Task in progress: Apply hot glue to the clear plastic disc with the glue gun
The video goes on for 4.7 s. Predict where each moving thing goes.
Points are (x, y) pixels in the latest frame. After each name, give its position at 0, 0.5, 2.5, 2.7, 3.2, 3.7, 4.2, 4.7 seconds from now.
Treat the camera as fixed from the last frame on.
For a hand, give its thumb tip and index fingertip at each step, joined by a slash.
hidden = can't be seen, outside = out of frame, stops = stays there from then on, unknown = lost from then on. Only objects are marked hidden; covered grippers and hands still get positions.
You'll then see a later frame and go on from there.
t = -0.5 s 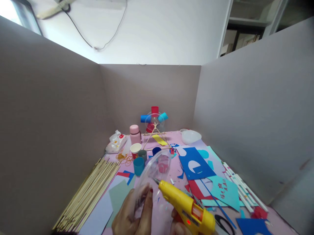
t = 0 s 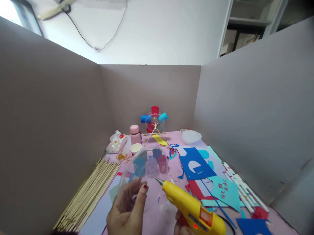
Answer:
clear plastic disc: (145, 172) (155, 184) (162, 214) (163, 210) (159, 215) (157, 202) (158, 199) (158, 199)
left hand: (146, 186)/(138, 183) (152, 187)/(145, 184) (148, 224)/(152, 213) (149, 224)/(160, 219) (147, 223)/(157, 219) (148, 210)/(157, 201) outside outside

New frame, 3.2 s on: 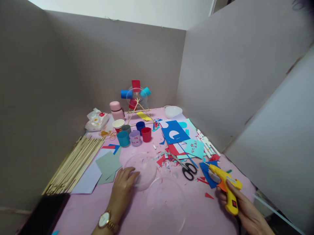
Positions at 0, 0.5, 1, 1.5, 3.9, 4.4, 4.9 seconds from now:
yellow hot glue gun: (225, 182) (223, 182) (217, 183) (216, 184) (216, 185) (189, 173) (177, 165)
clear plastic disc: (140, 171) (138, 164) (139, 161) (139, 161) (143, 166) (143, 174) (143, 173)
clear plastic disc: (166, 205) (166, 205) (166, 205) (166, 208) (174, 136) stops
left hand: (130, 179)/(139, 175) (130, 171)/(139, 164) (144, 191)/(143, 185) (153, 203)/(147, 202) (130, 162)/(126, 161) (124, 171)/(127, 170) (126, 152)/(126, 149)
right hand: (223, 183)/(221, 186) (221, 185)/(219, 188) (215, 187)/(212, 189) (214, 187)/(210, 191) (215, 190)/(209, 193) (186, 175)/(183, 178) (175, 169)/(172, 172)

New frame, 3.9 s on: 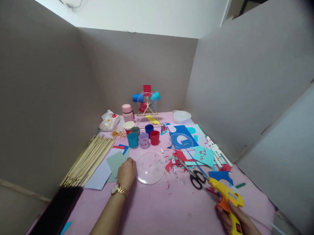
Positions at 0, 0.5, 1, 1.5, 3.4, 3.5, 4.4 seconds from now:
yellow hot glue gun: (227, 196) (198, 180) (186, 170) (187, 170) (188, 171) (187, 171) (183, 175)
clear plastic disc: (150, 168) (150, 175) stops
lavender paper cup with red writing: (144, 140) (144, 140) (144, 140) (144, 139) (153, 196) stops
left hand: (138, 163)/(134, 161) (133, 171)/(136, 170) (136, 152)/(136, 150) (145, 139)/(144, 139) unknown
right hand: (226, 201)/(219, 204) (196, 182)/(191, 184) (184, 174)/(180, 177) (184, 172)/(180, 176) (186, 175)/(183, 179) (185, 175)/(182, 180) (180, 179)/(177, 185)

